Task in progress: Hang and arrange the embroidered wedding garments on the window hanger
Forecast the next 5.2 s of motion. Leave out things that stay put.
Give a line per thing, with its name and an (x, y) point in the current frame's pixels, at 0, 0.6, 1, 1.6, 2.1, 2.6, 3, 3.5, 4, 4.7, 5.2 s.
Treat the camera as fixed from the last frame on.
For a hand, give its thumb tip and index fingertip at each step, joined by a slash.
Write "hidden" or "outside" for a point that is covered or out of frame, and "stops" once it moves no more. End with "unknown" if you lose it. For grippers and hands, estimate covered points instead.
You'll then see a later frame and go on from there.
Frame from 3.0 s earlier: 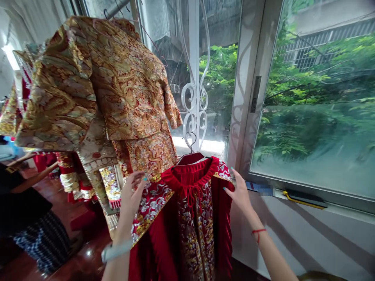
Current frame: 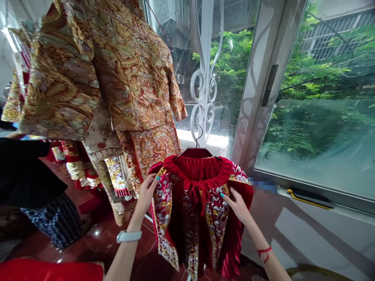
red embroidered skirt: (198, 215) (196, 203) (201, 200) (199, 203) (197, 208) (208, 202) (203, 198) (196, 194) (196, 199) (199, 205) (194, 212)
left hand: (160, 178)/(160, 178) (168, 168)/(166, 160) (186, 157)/(182, 154) (185, 157)/(181, 155) (183, 157)/(178, 155) (181, 157)/(178, 155) (183, 158)/(180, 156) (183, 158)/(180, 157) (182, 158)/(178, 157) (182, 158)/(178, 158) (160, 167)/(165, 171)

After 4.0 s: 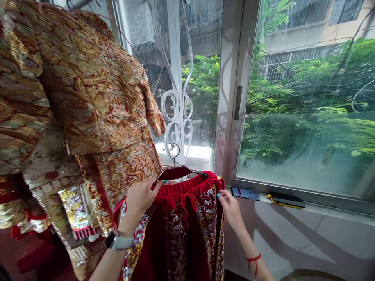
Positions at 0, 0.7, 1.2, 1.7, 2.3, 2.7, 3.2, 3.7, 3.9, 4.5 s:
red embroidered skirt: (177, 230) (181, 237) (176, 248) (171, 251) (172, 261) (174, 249) (178, 248) (182, 253) (183, 257) (173, 256)
left hand: (160, 181)/(156, 179) (159, 181)/(156, 180) (134, 195)/(142, 198) (133, 197)/(139, 192) (111, 217)/(121, 204) (131, 204)/(129, 187) (157, 186)/(161, 179) (151, 206)/(147, 184) (148, 206)/(146, 187) (133, 213)/(133, 208)
right hand: (221, 192)/(219, 190) (222, 178)/(222, 180) (188, 176)/(185, 171) (176, 174)/(176, 175) (180, 174)/(177, 172) (226, 191)/(216, 181) (235, 183)/(229, 177) (229, 192)/(223, 177) (230, 194)/(227, 180) (209, 180)/(206, 182)

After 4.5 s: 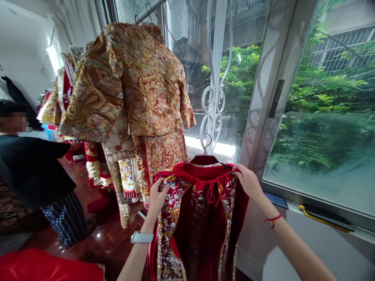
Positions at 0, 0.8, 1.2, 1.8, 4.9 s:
red embroidered skirt: (198, 222) (200, 220) (205, 222) (205, 218) (202, 206)
left hand: (169, 183)/(169, 181) (163, 183)/(159, 173) (195, 215)/(185, 204) (220, 210)/(212, 201) unknown
right hand: (235, 171)/(231, 172) (270, 194)/(261, 173) unknown

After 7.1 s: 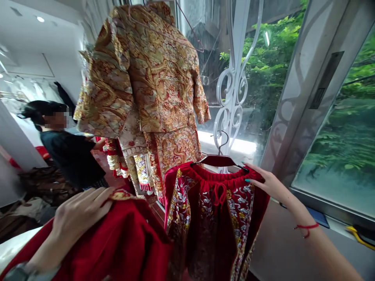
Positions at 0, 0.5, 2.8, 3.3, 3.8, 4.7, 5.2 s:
red embroidered skirt: (214, 222) (237, 219) (224, 231) stops
red embroidered jacket: hidden (126, 213) (163, 213) (172, 212) (193, 210) (209, 211) (205, 214)
dark wooden clothes hanger: (218, 160) (227, 168) (222, 159) stops
right hand: (249, 179)/(246, 164) (269, 184)/(255, 175) unknown

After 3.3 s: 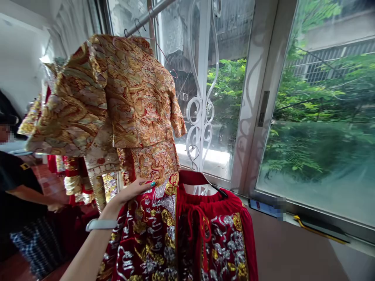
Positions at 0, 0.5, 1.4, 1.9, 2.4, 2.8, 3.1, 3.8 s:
red embroidered jacket: (146, 234) (170, 228) (186, 225) (183, 231) (179, 229) (182, 233) (183, 230) (186, 232)
left hand: (155, 184)/(144, 193) (161, 186)/(158, 188) (158, 201)/(149, 189) (138, 203)/(139, 198) unknown

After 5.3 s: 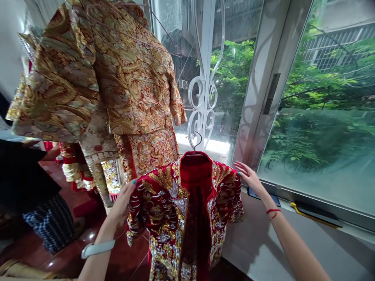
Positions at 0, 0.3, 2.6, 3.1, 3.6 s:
red embroidered jacket: (185, 215) (184, 212) (190, 236) (192, 224) (190, 219)
left hand: (134, 181)/(142, 179) (132, 185)/(136, 186) outside outside outside

